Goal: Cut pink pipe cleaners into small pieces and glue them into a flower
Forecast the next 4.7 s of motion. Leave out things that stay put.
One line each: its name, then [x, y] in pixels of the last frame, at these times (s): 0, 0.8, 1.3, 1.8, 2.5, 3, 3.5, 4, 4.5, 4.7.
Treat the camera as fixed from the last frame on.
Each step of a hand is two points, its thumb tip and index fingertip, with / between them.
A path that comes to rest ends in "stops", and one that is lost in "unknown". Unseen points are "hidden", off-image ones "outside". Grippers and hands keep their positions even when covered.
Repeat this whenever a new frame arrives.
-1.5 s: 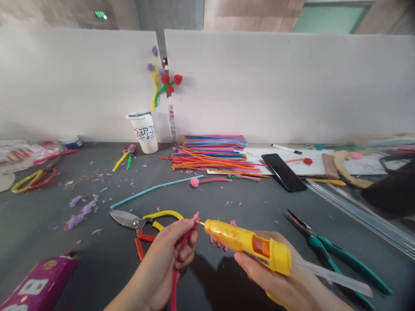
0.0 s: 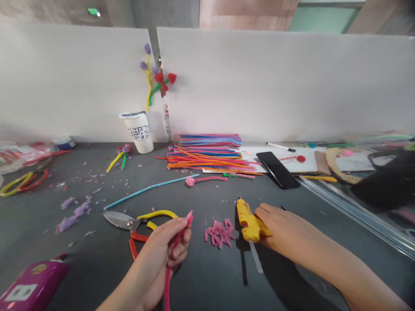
dark pink pipe cleaner stem with flower bud: [174, 247] [177, 255] [182, 256] [186, 264] [187, 263] [188, 263] [200, 248] [202, 247] stops
small pink pipe cleaner piece: hidden hidden [211, 231] [210, 234] [210, 236] [210, 240] [210, 241] [210, 243] stops
left hand: [186, 219]/[187, 238] [191, 222]/[194, 236] [196, 226]/[204, 228] [204, 232]/[204, 245] [205, 236]/[199, 249] [207, 236]/[204, 252] [216, 248]/[206, 247] [214, 247]/[204, 250] [215, 250]/[205, 253] [217, 251]/[208, 253]
right hand: [270, 232]/[263, 230] [209, 230]/[206, 235] [214, 236]/[213, 235] [217, 232]/[218, 242] [214, 234]/[214, 239] [218, 239]/[218, 246] [217, 238]/[216, 245] [220, 243]/[219, 247] [219, 242]/[219, 250] [218, 248]/[216, 252]

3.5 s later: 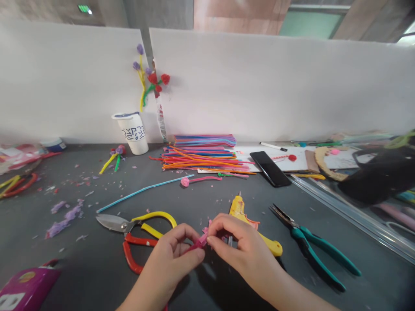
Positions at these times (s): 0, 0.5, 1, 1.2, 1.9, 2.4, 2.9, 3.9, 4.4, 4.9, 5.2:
dark pink pipe cleaner stem with flower bud: [193, 248] [196, 247] [197, 248] [196, 250] [194, 250] [197, 250] [197, 251] [198, 252] [199, 254] [199, 256] [201, 257]
small pink pipe cleaner piece: [204, 240] [203, 243] [204, 245] [203, 246] [204, 245] [205, 246] [205, 248] [205, 250] [206, 251] [207, 254] [207, 254]
left hand: [209, 247]/[199, 247] [207, 246]/[197, 250] [208, 249]/[198, 252] [210, 250]/[201, 252] [208, 251]/[201, 252] [211, 252]/[203, 252] [214, 253]/[204, 256] [211, 256]/[202, 258] [212, 258]/[202, 260] [214, 261]/[207, 264] [206, 264]/[200, 264]
right hand: [210, 237]/[209, 244] [213, 242]/[211, 245] [212, 241]/[212, 249] [211, 247]/[209, 251] [212, 246]/[208, 249] [214, 243]/[215, 251] [216, 244]/[216, 254] [215, 246]/[214, 257] [214, 247]/[215, 256] [212, 249]/[215, 256] [220, 248]/[210, 248]

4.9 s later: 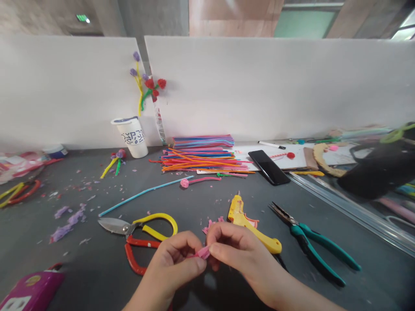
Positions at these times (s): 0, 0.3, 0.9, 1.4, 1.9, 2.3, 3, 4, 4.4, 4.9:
dark pink pipe cleaner stem with flower bud: [197, 255] [199, 255] [203, 259] [194, 255] [201, 249] [202, 248] [204, 249] [204, 249] [201, 244] [202, 244]
small pink pipe cleaner piece: [204, 252] [205, 253] [207, 258] [207, 249] [207, 247] [205, 246] [208, 248] [208, 249] [206, 242] [206, 242]
left hand: [211, 259]/[205, 262] [205, 262]/[198, 262] [209, 268]/[201, 264] [210, 251]/[204, 258] [210, 246]/[207, 261] [207, 246]/[204, 259] [208, 247]/[207, 263] [207, 248]/[206, 261] [205, 240]/[199, 254] [205, 241]/[199, 254]
right hand: [209, 248]/[212, 254] [217, 246]/[208, 246] [222, 253]/[206, 254] [215, 243]/[217, 250] [217, 243]/[218, 250] [214, 247]/[208, 254] [215, 247]/[215, 249] [214, 247]/[215, 251] [211, 244]/[212, 241] [210, 246]/[215, 252]

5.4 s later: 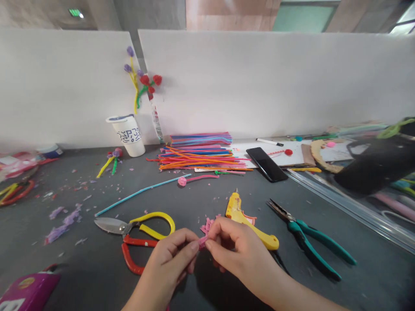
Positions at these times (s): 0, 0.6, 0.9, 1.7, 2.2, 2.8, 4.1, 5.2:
dark pink pipe cleaner stem with flower bud: [199, 243] [199, 242] [199, 242] [197, 241] [192, 249] [190, 250] [200, 243] [196, 242]
left hand: [202, 240]/[198, 256] [201, 238]/[197, 256] [203, 239]/[195, 258] [205, 241]/[203, 248] [205, 250]/[208, 256] [201, 245]/[203, 261] [201, 239]/[201, 253] [198, 237]/[196, 256]
right hand: [208, 243]/[212, 250] [209, 239]/[211, 245] [209, 240]/[212, 248] [210, 236]/[208, 241] [212, 239]/[214, 247] [211, 242]/[212, 250] stops

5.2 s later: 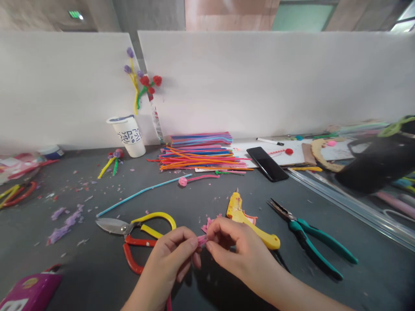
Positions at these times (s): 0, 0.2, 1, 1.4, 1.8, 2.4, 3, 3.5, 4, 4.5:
left hand: [200, 237]/[197, 255] [198, 238]/[196, 256] [200, 253]/[206, 262] stops
right hand: [210, 242]/[210, 248] [209, 246]/[208, 251] stops

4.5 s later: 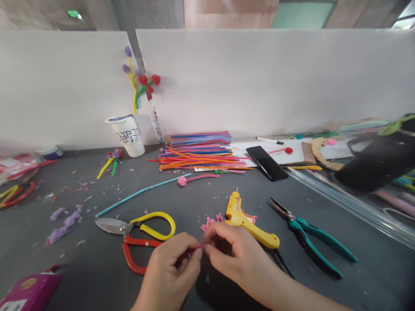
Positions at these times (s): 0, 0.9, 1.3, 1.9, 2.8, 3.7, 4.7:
yellow hot glue gun: [243, 219] [243, 219] [243, 219] [243, 219] [243, 219] [234, 214] [235, 224]
dark pink pipe cleaner stem with flower bud: [197, 248] [188, 251] [198, 241] [200, 242] [201, 242] [179, 259] [174, 219]
small pink pipe cleaner piece: [202, 246] [205, 244] [204, 238] [204, 239] [204, 239] [187, 221] [178, 212]
left hand: [196, 250]/[203, 262] [202, 244]/[204, 261] [201, 236]/[203, 257] [201, 235]/[205, 257] [204, 243]/[208, 255] [189, 225]/[199, 237] [174, 218]/[177, 241]
right hand: [208, 248]/[206, 253] [210, 241]/[209, 249] [208, 242]/[208, 252] [210, 241]/[212, 245] [210, 238]/[212, 244] [246, 217]/[245, 215] [225, 237]/[228, 252]

